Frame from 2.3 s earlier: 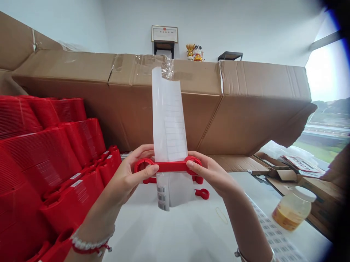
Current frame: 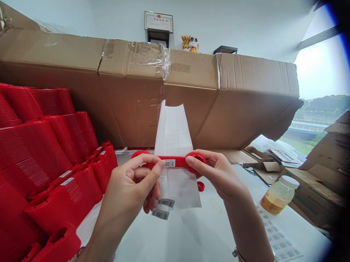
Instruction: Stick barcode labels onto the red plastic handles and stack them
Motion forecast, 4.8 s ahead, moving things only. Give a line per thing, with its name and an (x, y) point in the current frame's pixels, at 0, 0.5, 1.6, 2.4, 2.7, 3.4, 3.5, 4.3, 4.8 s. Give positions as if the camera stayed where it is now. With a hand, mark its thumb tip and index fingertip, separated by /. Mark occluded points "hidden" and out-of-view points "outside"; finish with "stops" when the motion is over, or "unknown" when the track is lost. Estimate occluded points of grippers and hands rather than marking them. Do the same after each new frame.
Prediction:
bunch of red plastic handles: (171, 162) (171, 161) (163, 160) (165, 167) (171, 163) (178, 165) (178, 165) (179, 175) (179, 175)
white barcode label sheet: (176, 151) (176, 151) (172, 153) (168, 153) (172, 147) (177, 151) (177, 151) (173, 158) (173, 159)
small barcode label: (170, 163) (169, 162) (165, 161) (166, 167) (175, 165) (190, 188) (191, 187) (191, 202) (191, 203)
small barcode label: (167, 202) (166, 201) (92, 124) hidden hidden (138, 141) (128, 141) (165, 170) (165, 171)
small barcode label: (161, 214) (160, 215) hidden hidden hidden (142, 157) (127, 158) (155, 209) (153, 214)
left hand: (165, 160)/(165, 170) (166, 159)/(163, 168) (156, 164)/(101, 139) (152, 158)/(155, 157) (145, 154)/(152, 150) (146, 160)/(128, 140) (138, 159)/(121, 140) (163, 161)/(151, 159) (164, 160)/(152, 161)
right hand: (183, 156)/(183, 167) (183, 157)/(182, 167) (178, 156)/(180, 169) (184, 170)/(182, 175) (188, 154)/(182, 162) (197, 156)/(192, 166) (197, 156)/(193, 167) (193, 162)/(194, 177) (193, 162)/(195, 178)

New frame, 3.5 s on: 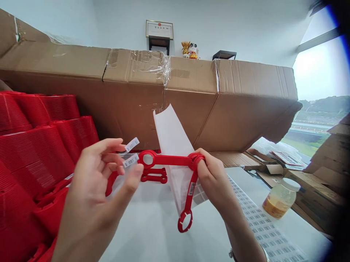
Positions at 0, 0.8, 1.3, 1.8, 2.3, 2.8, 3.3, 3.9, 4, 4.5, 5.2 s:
bunch of red plastic handles: (179, 167) (179, 177) (180, 177) (180, 177) (179, 177) (180, 177) (179, 177) (175, 175) (174, 175) (176, 165) (184, 174)
white barcode label sheet: (177, 154) (174, 161) (174, 161) (174, 161) (174, 160) (174, 160) (174, 159) (172, 158) (167, 158) (172, 135) (178, 152)
small barcode label: (191, 188) (191, 203) (191, 204) (191, 204) (191, 205) (192, 204) (190, 208) (184, 203) (183, 204) hidden hidden
small barcode label: (132, 144) (166, 172) (166, 173) (166, 172) (166, 172) (167, 172) (167, 171) (163, 168) (160, 171) (170, 163) (188, 186)
small barcode label: (131, 160) (157, 208) (155, 213) (156, 211) (155, 211) (156, 211) (157, 202) (113, 139) (117, 139) (144, 149) (148, 150)
left hand: (142, 161)/(125, 144) (164, 163)/(153, 161) (165, 162)/(154, 163) (166, 162)/(154, 162) (165, 162)/(154, 162) (166, 162)/(155, 163) (165, 162)/(149, 161) (165, 163)/(140, 147) (176, 168)/(141, 146) (138, 153)/(148, 162) (148, 154)/(151, 153)
right hand: (197, 158)/(193, 169) (193, 164)/(194, 178) (193, 165)/(195, 179) (193, 165)/(195, 180) (193, 165)/(195, 180) (193, 164)/(193, 178) (193, 168)/(193, 182) (190, 164)/(187, 177) (187, 165)/(183, 177) (193, 155)/(191, 163) (197, 157)/(200, 170)

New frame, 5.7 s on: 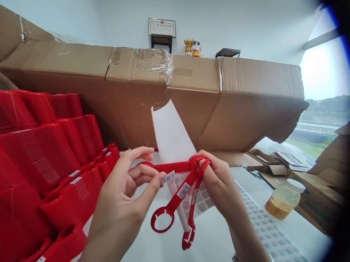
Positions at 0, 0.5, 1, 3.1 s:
bunch of red plastic handles: (185, 180) (180, 184) (177, 186) (189, 174)
white barcode label sheet: (179, 156) (173, 160) (170, 160) (178, 142)
small barcode label: (194, 196) (192, 202) (190, 205) hidden
small barcode label: (183, 191) (181, 197) (177, 200) (190, 183)
small barcode label: (169, 177) (166, 177) (167, 178) (178, 166)
right hand: (199, 160)/(199, 173) (194, 164)/(196, 177) (190, 164)/(192, 178) (201, 158)/(201, 165)

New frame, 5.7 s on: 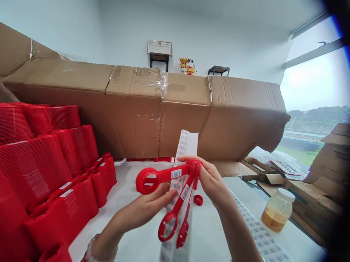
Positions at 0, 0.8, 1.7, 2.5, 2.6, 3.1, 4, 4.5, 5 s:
bunch of red plastic handles: (180, 182) (159, 220) (164, 222) (161, 219) (160, 217) (169, 202) (180, 185) (178, 186) (179, 188)
white barcode label sheet: (179, 193) (175, 218) (175, 216) (175, 217) (176, 217) (188, 217) (191, 207) stops
small barcode label: hidden (174, 239) (180, 237) (176, 235) (175, 232) (181, 213) (189, 197) stops
small barcode label: (185, 192) (164, 240) (171, 241) (166, 239) (165, 235) (173, 211) (183, 193) (181, 194) (182, 196)
small barcode label: (176, 173) (146, 226) (153, 230) (148, 228) (148, 224) (160, 198) (173, 175) (172, 177) (173, 182)
small barcode label: hidden (146, 161) (153, 160) (146, 161) (145, 161) (132, 155) (145, 144) (143, 148) (145, 158)
small barcode label: hidden hidden hidden (148, 167) (148, 168) (132, 169) (148, 160) (149, 166) hidden
small barcode label: hidden hidden hidden (151, 174) (150, 174) (131, 184) hidden hidden hidden
left hand: (171, 185)/(178, 191) (154, 166)/(151, 164) (157, 169)/(156, 166) (146, 160)/(144, 165) (145, 160)/(143, 165) (131, 158)/(128, 162) (142, 164)/(142, 150) (139, 169)/(141, 152) (141, 182)/(143, 161)
right hand: (190, 160)/(178, 161) (170, 194)/(154, 201) (172, 193)/(153, 195) (171, 194)/(152, 198) (171, 192)/(154, 197) (179, 177)/(170, 185) (195, 164)/(182, 164) stops

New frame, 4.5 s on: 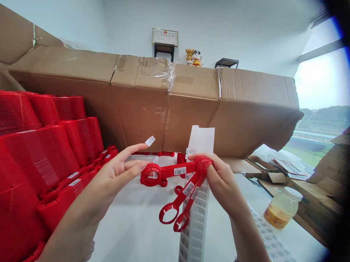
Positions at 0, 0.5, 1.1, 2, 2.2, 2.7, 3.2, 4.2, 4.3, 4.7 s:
bunch of red plastic handles: (186, 180) (187, 182) (192, 193) (196, 192) (196, 189) (195, 188) (204, 198) (202, 195) (202, 195) (205, 191)
white barcode label sheet: (197, 202) (199, 201) (202, 200) (203, 201) (202, 201) (201, 201) (206, 201) (203, 198) (203, 198) (206, 199)
small barcode label: (188, 188) (189, 190) (202, 210) (208, 207) (207, 205) (202, 201) (213, 205) (209, 200) (209, 200) (214, 199)
small barcode label: (180, 171) (181, 176) (184, 190) (188, 187) (187, 184) (185, 183) (199, 191) (198, 189) (199, 189) (202, 185)
small barcode label: (150, 140) (152, 151) (155, 157) hidden hidden hidden (158, 168) hidden hidden hidden
left hand: (147, 162)/(147, 145) (149, 175)/(150, 154) (150, 194)/(151, 176) (156, 188)/(157, 181) (156, 182)/(157, 184) (158, 182)/(157, 184) (154, 173)/(155, 177) (170, 223)/(172, 178) (168, 226)/(171, 178) (172, 197)/(172, 180)
right hand: (201, 160)/(188, 160) (202, 161)/(188, 160) (203, 166)/(192, 178) (203, 165)/(202, 181) (205, 165)/(203, 180) (203, 165)/(199, 178) (213, 163)/(203, 177) (210, 158)/(203, 171) (210, 159)/(202, 171) (216, 157)/(207, 171)

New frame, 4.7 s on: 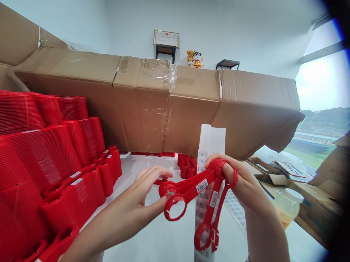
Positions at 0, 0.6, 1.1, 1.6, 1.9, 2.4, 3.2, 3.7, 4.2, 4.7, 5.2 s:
bunch of red plastic handles: (205, 191) (192, 182) (189, 183) (189, 185) (189, 190) (188, 193) (187, 193) (185, 191) (188, 187) (181, 197) (185, 193)
white barcode label sheet: (206, 199) (195, 197) (196, 201) (196, 203) (195, 203) (193, 205) (192, 205) (189, 202) (193, 197) (180, 201) (184, 199)
small barcode label: (202, 186) (194, 191) (189, 194) (189, 196) (189, 203) (187, 209) (187, 209) (184, 208) (188, 200) (177, 216) (185, 213)
small barcode label: hidden (145, 148) (141, 144) (158, 161) (171, 176) (171, 174) (171, 175) (171, 172) (176, 170) (164, 176) (168, 173)
small barcode label: hidden (116, 153) (106, 149) (139, 185) (167, 215) (168, 212) (166, 210) (153, 185) (140, 161) (127, 138) (140, 140)
left hand: (173, 196)/(173, 180) (150, 164)/(149, 170) (148, 161)/(150, 162) unknown
right hand: (216, 158)/(207, 171) (202, 171)/(194, 169) (196, 169)/(199, 176) (195, 167)/(200, 177) (196, 171)/(202, 182) (197, 176)/(201, 187) (195, 176)/(200, 188) (193, 175)/(199, 188) (196, 170)/(202, 180) (186, 175)/(196, 189) (190, 174)/(199, 186)

